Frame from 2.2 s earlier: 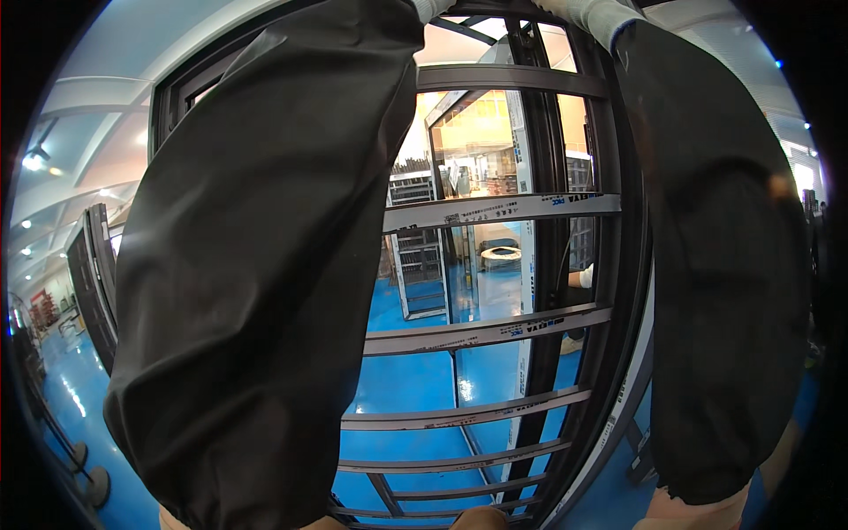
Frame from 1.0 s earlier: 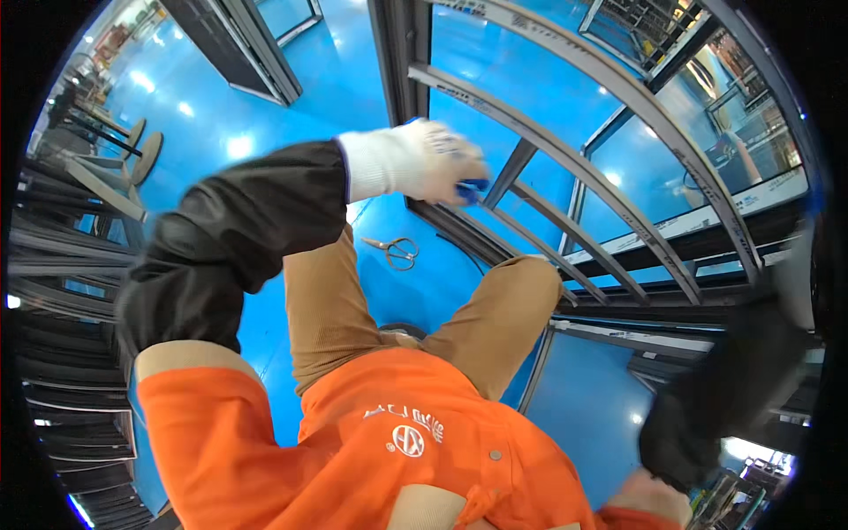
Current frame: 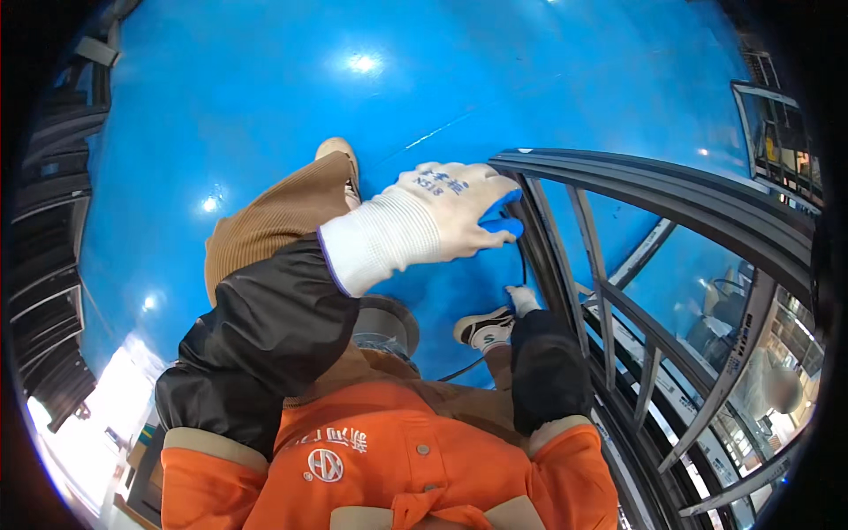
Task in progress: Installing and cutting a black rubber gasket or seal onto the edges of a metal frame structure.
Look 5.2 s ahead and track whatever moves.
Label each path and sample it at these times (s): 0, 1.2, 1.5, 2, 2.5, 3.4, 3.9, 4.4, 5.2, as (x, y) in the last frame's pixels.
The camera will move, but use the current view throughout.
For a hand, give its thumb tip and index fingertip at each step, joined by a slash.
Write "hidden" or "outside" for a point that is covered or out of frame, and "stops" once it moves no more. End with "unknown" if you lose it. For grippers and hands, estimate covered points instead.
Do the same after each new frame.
metal scissors: (423, 200) (423, 200) (423, 200) (423, 200) (468, 272) (548, 346) (549, 333) (556, 355) (610, 476)
long black rubber gasket: (519, 294) (476, 122) (495, 157) (501, 264) (507, 276) (460, 263) (460, 266) (472, 280) (720, 280)
left hand: (504, 230)/(505, 184) (374, 69)/(399, 62) (460, 73)/(433, 33) (488, 124)/(512, 77) (517, 107)/(543, 51) (528, 229)/(573, 227) (522, 234)/(565, 227) (530, 222)/(572, 207) unknown
right hand: (504, 286)/(512, 286) (443, 229)/(458, 203) (449, 228)/(462, 203) (422, 218)/(433, 196) (453, 291)/(474, 249) (507, 351)/(556, 321) (508, 339)/(562, 314) (502, 355)/(566, 330) (603, 472)/(657, 455)

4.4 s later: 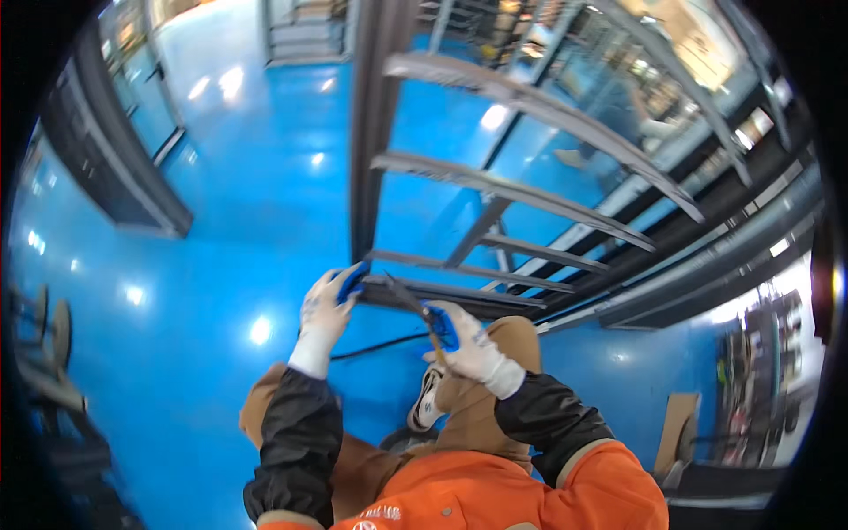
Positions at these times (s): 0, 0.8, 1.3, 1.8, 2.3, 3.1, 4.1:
metal scissors: (427, 318) (518, 302) (481, 262) (514, 24) outside outside outside
long black rubber gasket: (378, 347) (438, 193) (429, 95) outside (453, 40) (506, 25) (444, 46)
left hand: (356, 291)/(360, 264) (265, 22)/(285, 13) unknown
right hand: (422, 355)/(431, 305) (501, 310)/(522, 258) (461, 269)/(481, 188) (496, 15)/outside outside unknown

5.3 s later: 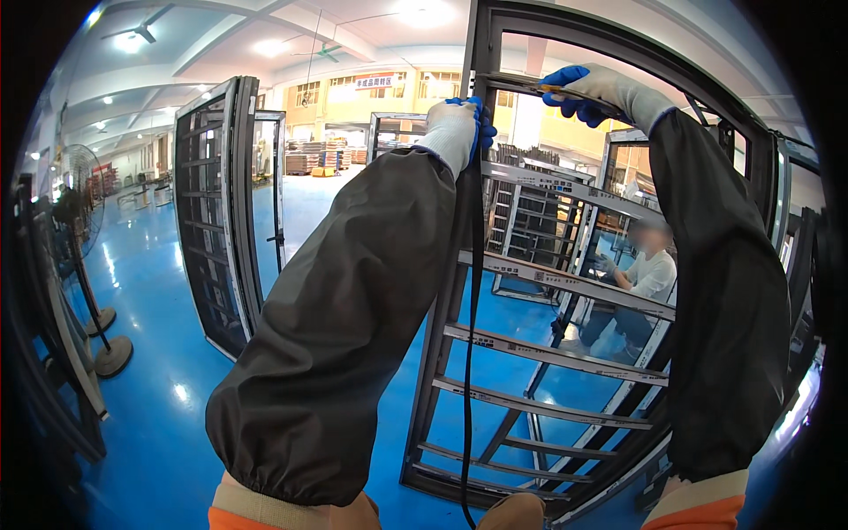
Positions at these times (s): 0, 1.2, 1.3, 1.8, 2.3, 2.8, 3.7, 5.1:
metal scissors: (550, 91) (560, 237) (560, 276) (545, 370) (541, 394) (482, 461) outside outside
long black rubber gasket: (474, 298) (480, 357) (465, 372) (443, 438) (438, 460) (393, 462) (422, 463) (465, 296)
short black rubber gasket piece: hidden hidden hidden hidden (486, 297) (410, 345) (499, 423) (447, 391)
left hand: (473, 97)/(481, 107) (479, 240)/(469, 169) (478, 283)/(468, 206) (464, 378)/(474, 304) (456, 398)/(474, 327) (398, 409)/(403, 352) (422, 406)/(423, 357) (436, 147)/(450, 158)
right hand: (544, 95)/(547, 96) (603, 259)/(557, 218) (589, 298)/(553, 255) (560, 388)/(542, 360) (559, 406)/(541, 379) (484, 480)/(487, 463) (483, 436)/(474, 416) (438, 394)/(427, 396)

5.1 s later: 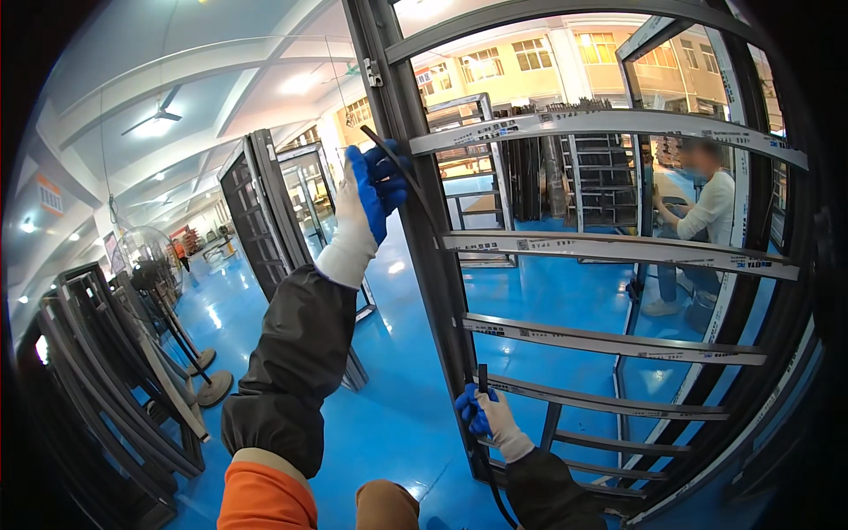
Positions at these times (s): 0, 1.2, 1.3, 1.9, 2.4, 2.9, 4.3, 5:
long black rubber gasket: (453, 285) (457, 299) (453, 300) (421, 304) (437, 303) (458, 302) (473, 335) (439, 329)
short black rubber gasket piece: (482, 384) (501, 380) (499, 380) (473, 379) (482, 376) (479, 385) (510, 383) (496, 385)
left hand: (364, 147)/(396, 147) (392, 131)/(376, 105) (382, 115)/(383, 109) (331, 100)/(331, 94) unknown
right hand: (471, 389)/(462, 392) (489, 390)/(480, 392) (487, 391)/(478, 393) (475, 394)/(466, 379) (475, 391)/(472, 382) (469, 392)/(464, 381) (490, 393)/(485, 385) (476, 395)/(474, 386)

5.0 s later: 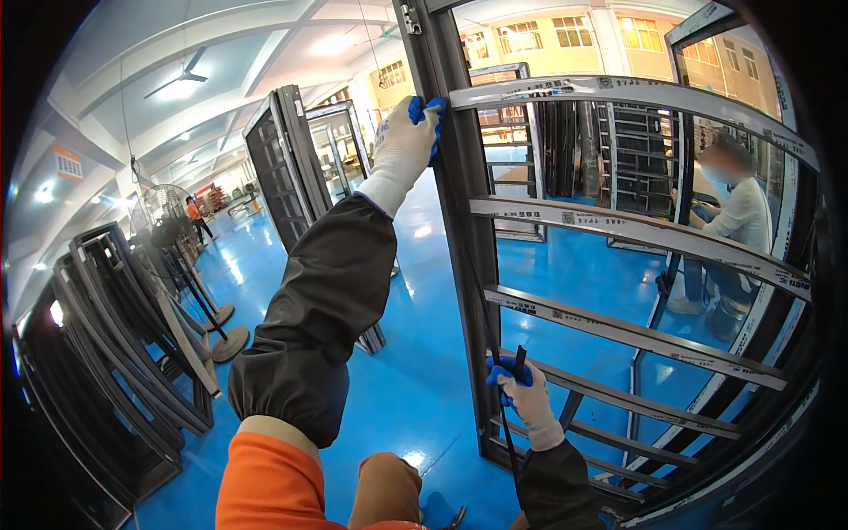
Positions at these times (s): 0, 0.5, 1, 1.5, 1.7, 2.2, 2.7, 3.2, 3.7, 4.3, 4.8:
long black rubber gasket: (482, 305) (605, 301) (577, 297) (484, 300) (507, 295) (490, 295) (479, 283) (455, 324) (544, 462) stops
short black rubber gasket piece: (519, 366) (506, 358) (484, 350) (477, 343) (488, 346) (477, 342) (482, 340) (573, 365) hidden hidden hidden
left hand: (438, 106)/(429, 116) (430, 114)/(418, 117) (443, 189)/(421, 174) (461, 298)/(446, 289) (462, 270)/(453, 262) (461, 301)/(449, 291) (470, 295)/(454, 277) (475, 284)/(460, 253) (427, 6)/outside unknown
right hand: (498, 374)/(497, 364) (495, 370)/(499, 352) (482, 353)/(486, 346) (476, 341)/(482, 336) (478, 346)/(482, 343) (468, 341)/(479, 331) (472, 342)/(481, 335) (554, 380)/(566, 348) unknown

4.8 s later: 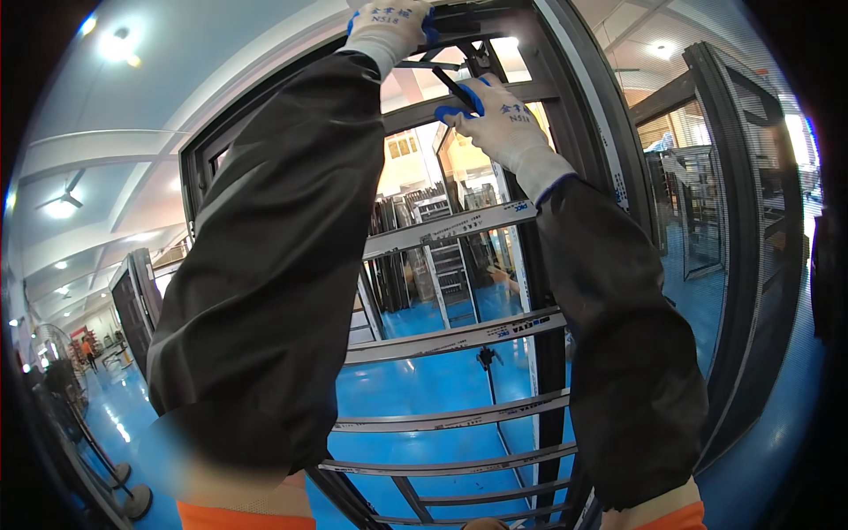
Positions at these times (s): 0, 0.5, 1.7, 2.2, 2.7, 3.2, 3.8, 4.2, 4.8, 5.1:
short black rubber gasket piece: (454, 89) (449, 87) (479, 87) (489, 86) (482, 84) (470, 85) (397, 153) (252, 194) (204, 176) (204, 175)
left hand: (414, 31)/(421, 16) (366, 35)/(372, 19) (422, 33)/(416, 18) (423, 20)/(412, 14) (430, 18)/(419, 9) (433, 8)/(418, 9) (364, 137)/(390, 132) (241, 179)/(252, 178) (195, 181)/(201, 164) (199, 181)/(202, 166)
right hand: (445, 112)/(459, 91) (443, 115)/(457, 92) (467, 109)/(478, 80) (473, 111)/(481, 78) (471, 110)/(482, 76) (458, 110)/(469, 84) (363, 160)/(365, 174) (257, 219)/(262, 235) (267, 264)/(297, 249) (262, 266)/(293, 249)

